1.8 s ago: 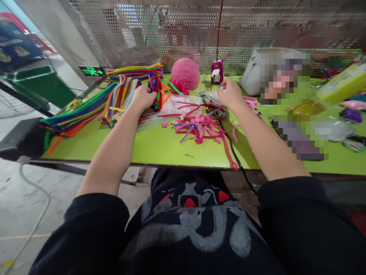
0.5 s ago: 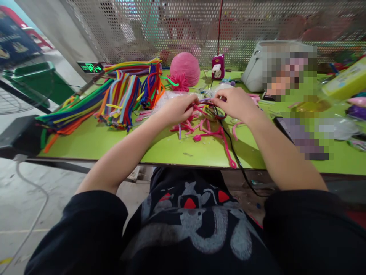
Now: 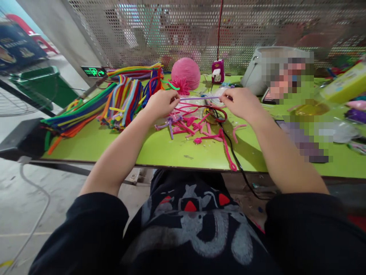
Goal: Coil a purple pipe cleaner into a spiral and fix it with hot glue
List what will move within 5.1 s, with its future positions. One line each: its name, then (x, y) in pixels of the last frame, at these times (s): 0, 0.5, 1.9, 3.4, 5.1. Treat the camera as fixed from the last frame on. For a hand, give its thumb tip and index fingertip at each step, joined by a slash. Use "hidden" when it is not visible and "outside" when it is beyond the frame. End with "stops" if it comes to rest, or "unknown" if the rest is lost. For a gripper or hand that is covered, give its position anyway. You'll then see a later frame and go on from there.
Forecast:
purple pipe cleaner: (200, 98) (195, 92) (179, 97) (159, 98) (159, 90)
left hand: (177, 101)/(178, 103) (166, 92)/(167, 95) (199, 98)/(199, 102) (195, 94)/(193, 96) (174, 56)/(172, 68)
right hand: (221, 98)/(221, 103) (226, 93)/(223, 96) (213, 89)/(205, 90) (261, 95)/(273, 80) (258, 101)/(279, 87)

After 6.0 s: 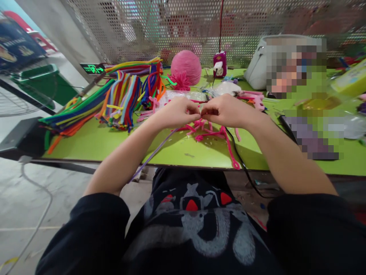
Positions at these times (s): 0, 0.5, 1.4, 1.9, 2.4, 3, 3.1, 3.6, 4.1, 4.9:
purple pipe cleaner: (165, 141) (169, 150) (222, 171) (199, 159) (203, 168) (200, 184) (198, 187) (208, 149) (206, 168) (207, 145)
left hand: (197, 118)/(196, 122) (202, 120)/(201, 124) (235, 160)/(223, 158) (205, 151)/(203, 157) (201, 163)/(199, 167) (194, 184)/(197, 190) (194, 185)/(193, 190) (212, 148)/(206, 151) (207, 173)/(204, 173) (212, 145)/(207, 147)
right hand: (205, 117)/(203, 121) (205, 121)/(208, 121) (221, 154)/(219, 149) (202, 163)/(202, 165) (214, 170)/(211, 173) (207, 175)/(214, 180) (205, 177)/(206, 180) (216, 152)/(213, 155) (211, 170)/(214, 173) (213, 150)/(209, 152)

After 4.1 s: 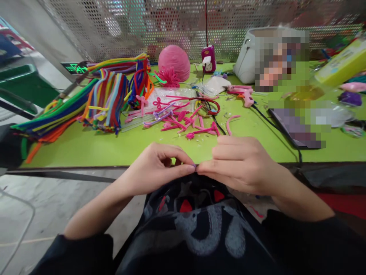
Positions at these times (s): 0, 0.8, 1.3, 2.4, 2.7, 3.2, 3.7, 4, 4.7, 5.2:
purple pipe cleaner: (196, 167) (195, 143) (197, 153) (198, 146) (194, 159) (186, 169) (188, 154) (187, 166) (189, 153) (186, 160)
left hand: (197, 171)/(195, 171) (200, 143)/(196, 145) (200, 152)/(195, 155) (199, 149)/(201, 149) (197, 162)/(190, 168) (190, 177)/(181, 179) (190, 152)/(190, 159) (194, 174)/(183, 179) (187, 155)/(192, 152) (192, 166)/(181, 170)
right hand: (201, 167)/(205, 170) (202, 147)/(198, 150) (199, 156)/(198, 157) (199, 152)/(200, 155) (198, 165)/(200, 165) (189, 177)/(191, 177) (191, 163)/(190, 166) (192, 171)/(195, 172) (194, 158)/(192, 160) (190, 165)/(197, 164)

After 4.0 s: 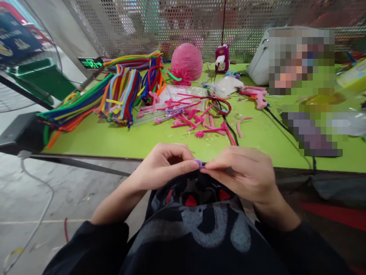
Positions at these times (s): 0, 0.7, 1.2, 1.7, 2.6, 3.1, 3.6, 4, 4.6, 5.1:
purple pipe cleaner: (199, 163) (202, 150) (198, 157) (189, 156) (203, 147) (204, 139) (204, 154) (202, 158) (196, 152) (201, 156)
left hand: (206, 170)/(193, 175) (201, 151)/(205, 149) (204, 163)/(193, 166) (199, 166)/(181, 165) (208, 152)/(200, 150) (205, 141)/(205, 142) (208, 156)/(202, 158) (203, 163)/(192, 167) (200, 163)/(196, 156) (200, 157)/(195, 160)
right hand: (203, 168)/(207, 169) (206, 155)/(205, 156) (202, 161)/(209, 161) (199, 163)/(195, 165) (205, 153)/(209, 154) (202, 149)/(204, 151) (205, 164)/(208, 166) (202, 163)/(205, 157) (200, 155)/(200, 158) (200, 160)/(204, 166)

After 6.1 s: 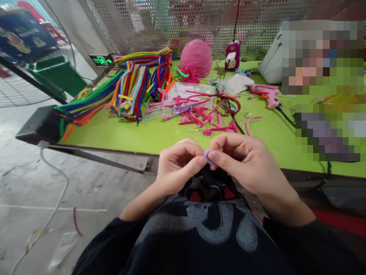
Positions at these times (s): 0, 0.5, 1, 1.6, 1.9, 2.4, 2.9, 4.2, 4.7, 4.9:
purple pipe cleaner: (209, 157) (206, 152) (206, 157) (201, 144) (198, 140) (202, 165) (204, 138) (210, 153) (204, 148) (199, 143)
left hand: (202, 159)/(204, 161) (200, 154)/(200, 158) (198, 159)/(202, 161) (200, 148)/(200, 147) (196, 140)/(196, 144) (201, 168)/(201, 168) (206, 139)/(205, 143) (209, 150)/(201, 147) (204, 145)/(203, 147) (199, 140)/(199, 142)
right hand: (199, 165)/(211, 160) (197, 160)/(209, 156) (196, 165)/(208, 161) (198, 145)/(202, 145) (205, 148)/(202, 145) (205, 167)/(195, 163) (206, 154)/(197, 138) (212, 148)/(214, 152) (205, 153)/(208, 150) (204, 155)/(202, 152)

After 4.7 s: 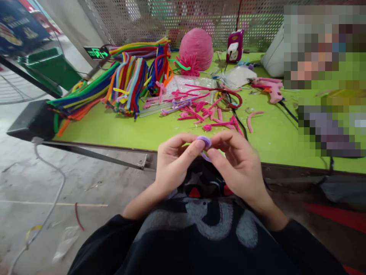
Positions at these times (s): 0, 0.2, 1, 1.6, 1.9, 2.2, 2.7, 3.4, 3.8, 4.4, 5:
purple pipe cleaner: (204, 144) (199, 138) (207, 139) (209, 139) (208, 147) (206, 160) (209, 144) (205, 167) (207, 139) (204, 135) (204, 157)
left hand: (204, 141)/(203, 143) (199, 135)/(199, 137) (212, 144)/(201, 146) (215, 134)/(216, 142) (218, 155)/(208, 157) (206, 177)/(198, 165) (210, 148)/(213, 148) (203, 175)/(194, 179) (208, 139)/(208, 145) (206, 135)/(202, 142) (203, 165)/(195, 169)
right hand: (205, 149)/(208, 146) (204, 151)/(202, 148) (209, 151)/(212, 152) (210, 154)/(208, 157) (214, 160)/(218, 160) (211, 166)/(201, 153) (207, 152)/(203, 143) (208, 173)/(199, 159) (207, 145)/(203, 133) (209, 149)/(202, 130) (204, 167)/(203, 154)

